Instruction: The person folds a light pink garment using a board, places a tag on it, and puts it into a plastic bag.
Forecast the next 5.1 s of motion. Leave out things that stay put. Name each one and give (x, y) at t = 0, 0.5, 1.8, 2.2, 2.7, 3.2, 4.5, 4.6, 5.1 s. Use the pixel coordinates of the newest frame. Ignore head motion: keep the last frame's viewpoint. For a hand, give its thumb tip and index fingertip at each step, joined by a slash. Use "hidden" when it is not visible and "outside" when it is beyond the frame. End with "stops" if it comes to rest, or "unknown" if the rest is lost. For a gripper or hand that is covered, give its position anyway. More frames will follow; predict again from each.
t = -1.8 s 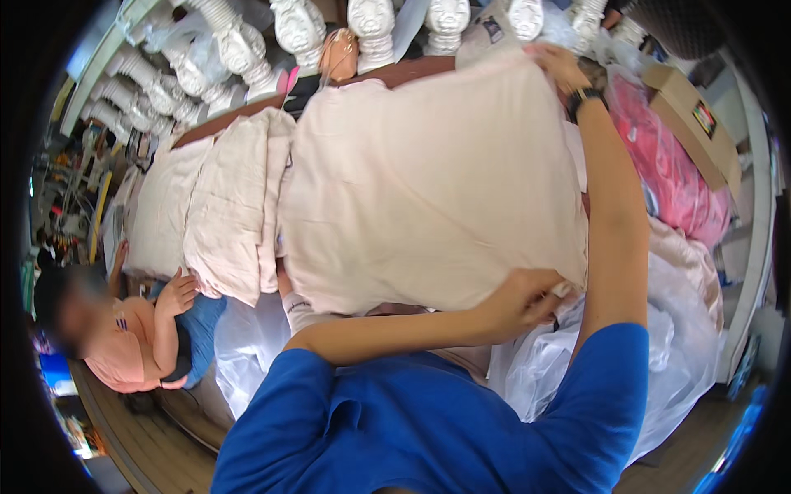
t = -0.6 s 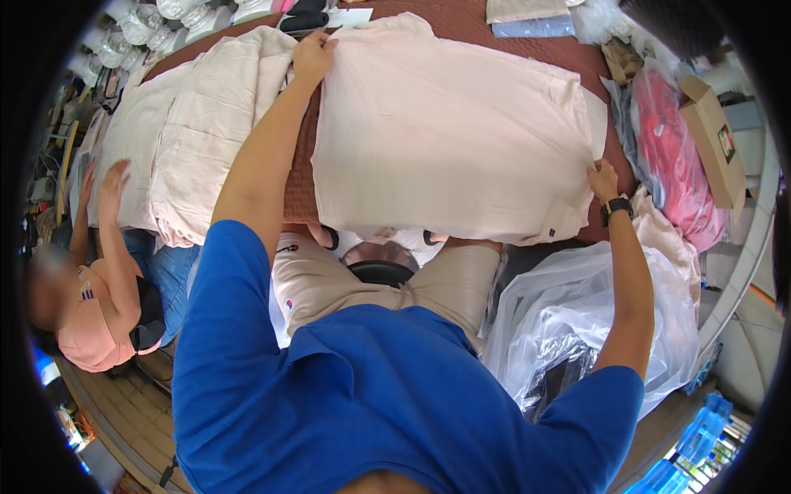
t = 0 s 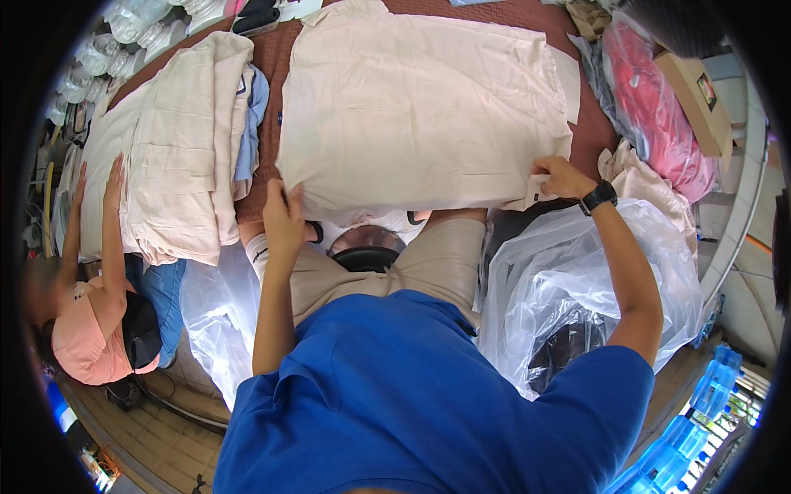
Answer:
gray cardboard folding board: (567, 84) (567, 84) (576, 73) (610, 18) (471, 93) (483, 85) (356, 94) (336, 101) (332, 106)
left hand: (300, 186)/(291, 188) (278, 87)/(264, 78) (456, 148)/(453, 108) (470, 106)/(466, 75) (298, 158)/(293, 148) (279, 85)/(272, 84) (271, 52)/(276, 34) (266, 62)/(271, 44) (288, 124)/(288, 100)
right hand: (548, 195)/(539, 178) (557, 87)/(559, 80) (574, 69)/(587, 68) (641, 22)/(658, 27) (515, 81)/(524, 79) (525, 82)/(542, 81) (433, 69)/(440, 68) (412, 78)/(421, 74) (403, 84)/(414, 72)

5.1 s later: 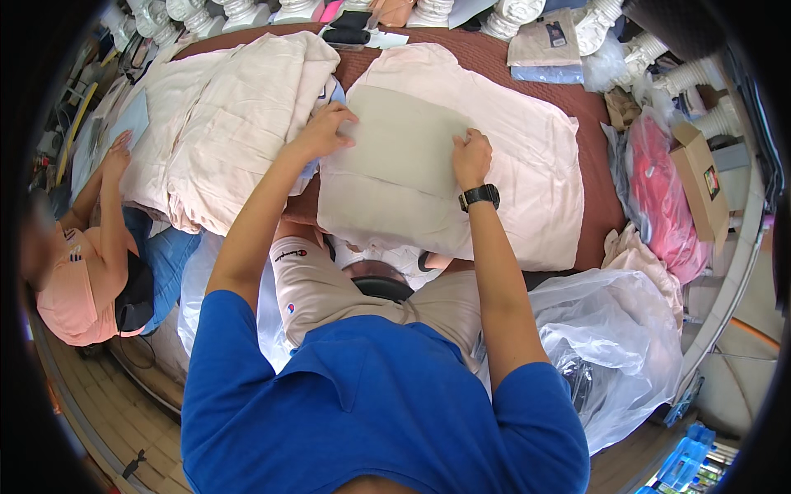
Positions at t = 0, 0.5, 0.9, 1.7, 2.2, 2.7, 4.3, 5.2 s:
light pink shirt: (455, 167) (455, 167) (455, 167) (455, 167) (455, 167) (455, 167) (456, 151) (472, 148)
gray cardboard folding board: (403, 140) (401, 141) (402, 141) (406, 141) (405, 142) (407, 143) hidden (400, 97)
left hand: (349, 143)/(356, 121) (344, 134)/(341, 117) (349, 136)/(351, 112) (382, 162)/(387, 139) (382, 162)/(384, 139) (380, 162)/(384, 140) (373, 120)/(374, 119) (371, 129)/(361, 112)
right hand: (458, 138)/(470, 131) (459, 136)/(468, 128) (456, 135)/(466, 127) (455, 136)/(467, 129) (451, 137)/(466, 129) (451, 141)/(467, 130) (446, 84)/(438, 103) (570, 208)/(568, 211)

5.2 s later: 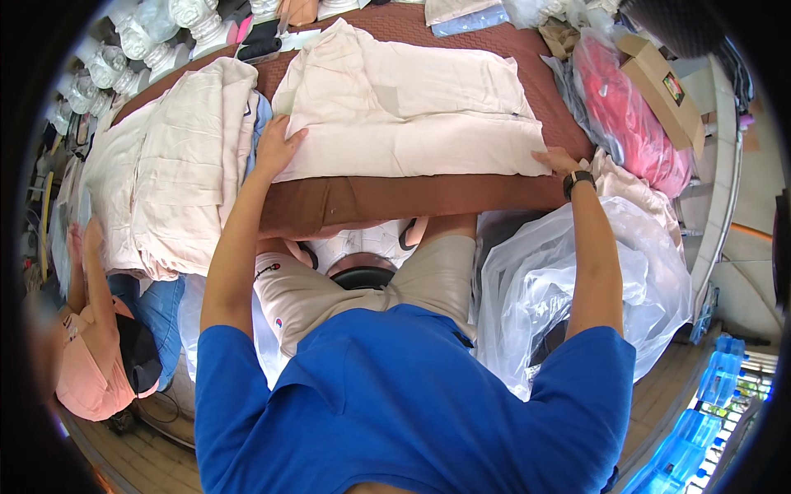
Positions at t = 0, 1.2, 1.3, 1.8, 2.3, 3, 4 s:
light pink shirt: (414, 117) (377, 118) (384, 118) (393, 111) (402, 111) (393, 119) (410, 127)
left hand: (305, 130)/(292, 116) (295, 131)/(287, 113) (306, 123)/(297, 106) (298, 125)/(301, 110) (296, 129)/(307, 123) (325, 126)/(321, 101) (311, 125)/(301, 103)
right hand: (530, 149)/(530, 152) (319, 39)/(311, 28) (332, 38)/(324, 31) (464, 102)/(468, 97) (461, 151)/(464, 149) (343, 54)/(354, 44) (519, 83)/(513, 72)

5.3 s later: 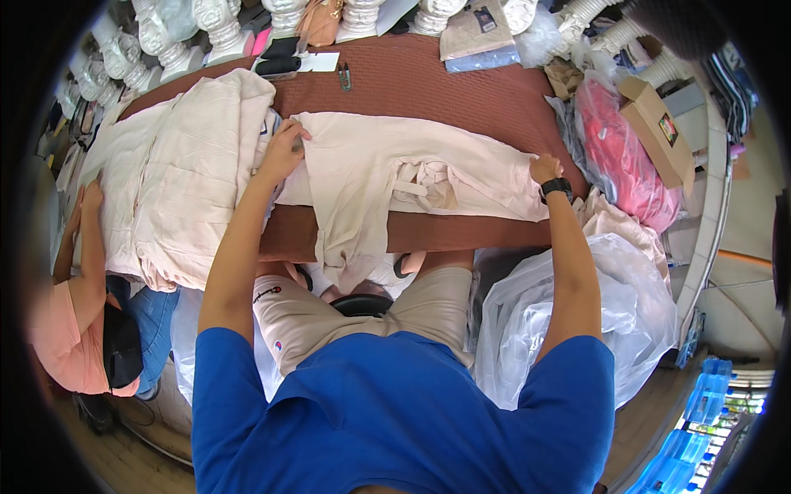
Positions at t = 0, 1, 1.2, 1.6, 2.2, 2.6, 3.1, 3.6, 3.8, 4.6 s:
light pink shirt: (414, 167) (409, 169) (406, 169) (417, 167) (414, 168) (399, 168) (394, 160) (391, 169) (394, 166) (399, 173)
left hand: (301, 150)/(309, 137) (299, 151)/(300, 135) (298, 152)/(299, 135) (308, 148)/(307, 131) (306, 152)/(302, 134) (302, 146)/(300, 137) (303, 111)/(305, 105) (297, 117)/(288, 110) (319, 134)/(321, 114) (330, 126)/(348, 146)
right hand: (532, 158)/(545, 160) (529, 154)/(541, 150) (525, 151)/(535, 147) (539, 150)/(545, 145) (531, 179)/(541, 183) (467, 147)/(469, 132) (395, 124)/(391, 115) (396, 134)/(398, 120) (395, 135)/(398, 120) (329, 243)/(318, 232)

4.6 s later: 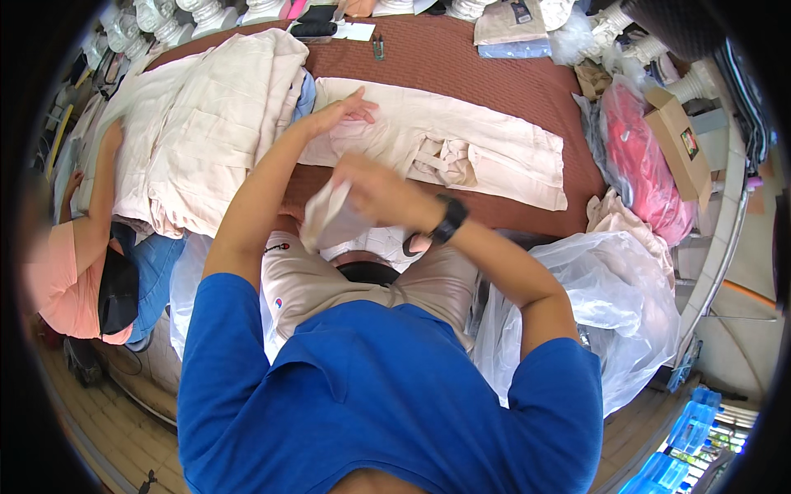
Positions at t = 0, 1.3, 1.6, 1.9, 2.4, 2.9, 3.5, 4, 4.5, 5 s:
light pink shirt: (426, 142) (449, 144) (446, 140) (452, 146) (453, 143) (448, 143) (454, 144) (448, 141) (453, 143) (454, 144)
left hand: (364, 88)/(379, 112) (443, 128)/(457, 105) (481, 153)/(488, 139) (490, 126)/(488, 119) (481, 168)/(493, 135) (458, 151)/(479, 126) (468, 149)/(480, 119) (452, 108)/(449, 111) (437, 96)/(450, 99) (431, 143)/(451, 149)
right hand: (348, 198)/(339, 184) (501, 165)/(501, 163) (482, 167)/(483, 165) (473, 160)/(475, 159) (512, 161)/(524, 164) (559, 163)/(565, 164) (558, 162)/(572, 164) (524, 153)/(533, 145) (487, 130)/(482, 124) (488, 132)/(470, 128)

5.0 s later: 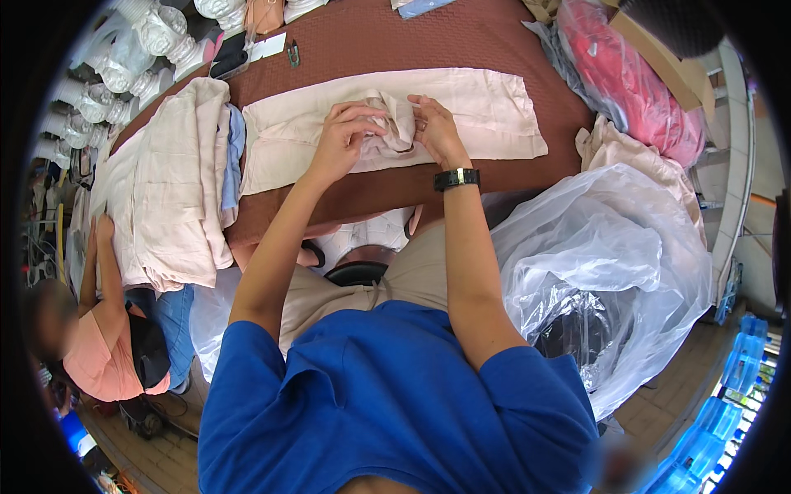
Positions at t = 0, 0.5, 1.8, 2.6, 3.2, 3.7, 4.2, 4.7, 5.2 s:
light pink shirt: (393, 121) (394, 122) (396, 122) (392, 123) (393, 122) (375, 124) (388, 124) (383, 122) (394, 121)
left hand: (361, 131)/(382, 130) (375, 140)/(387, 130) (389, 90)/(382, 83) (391, 91)/(384, 87) (380, 123)/(391, 101) (254, 117)/(251, 110) (285, 114)/(281, 95) (410, 149)/(413, 97) (433, 138)/(434, 105)
right hand: (424, 96)/(407, 98) (411, 121)/(418, 111) (435, 92)/(440, 88) (413, 119)/(417, 102) (438, 128)/(453, 106) (440, 108)/(445, 97) (440, 126)/(450, 109) (471, 117)/(476, 98) (519, 111)/(528, 110)

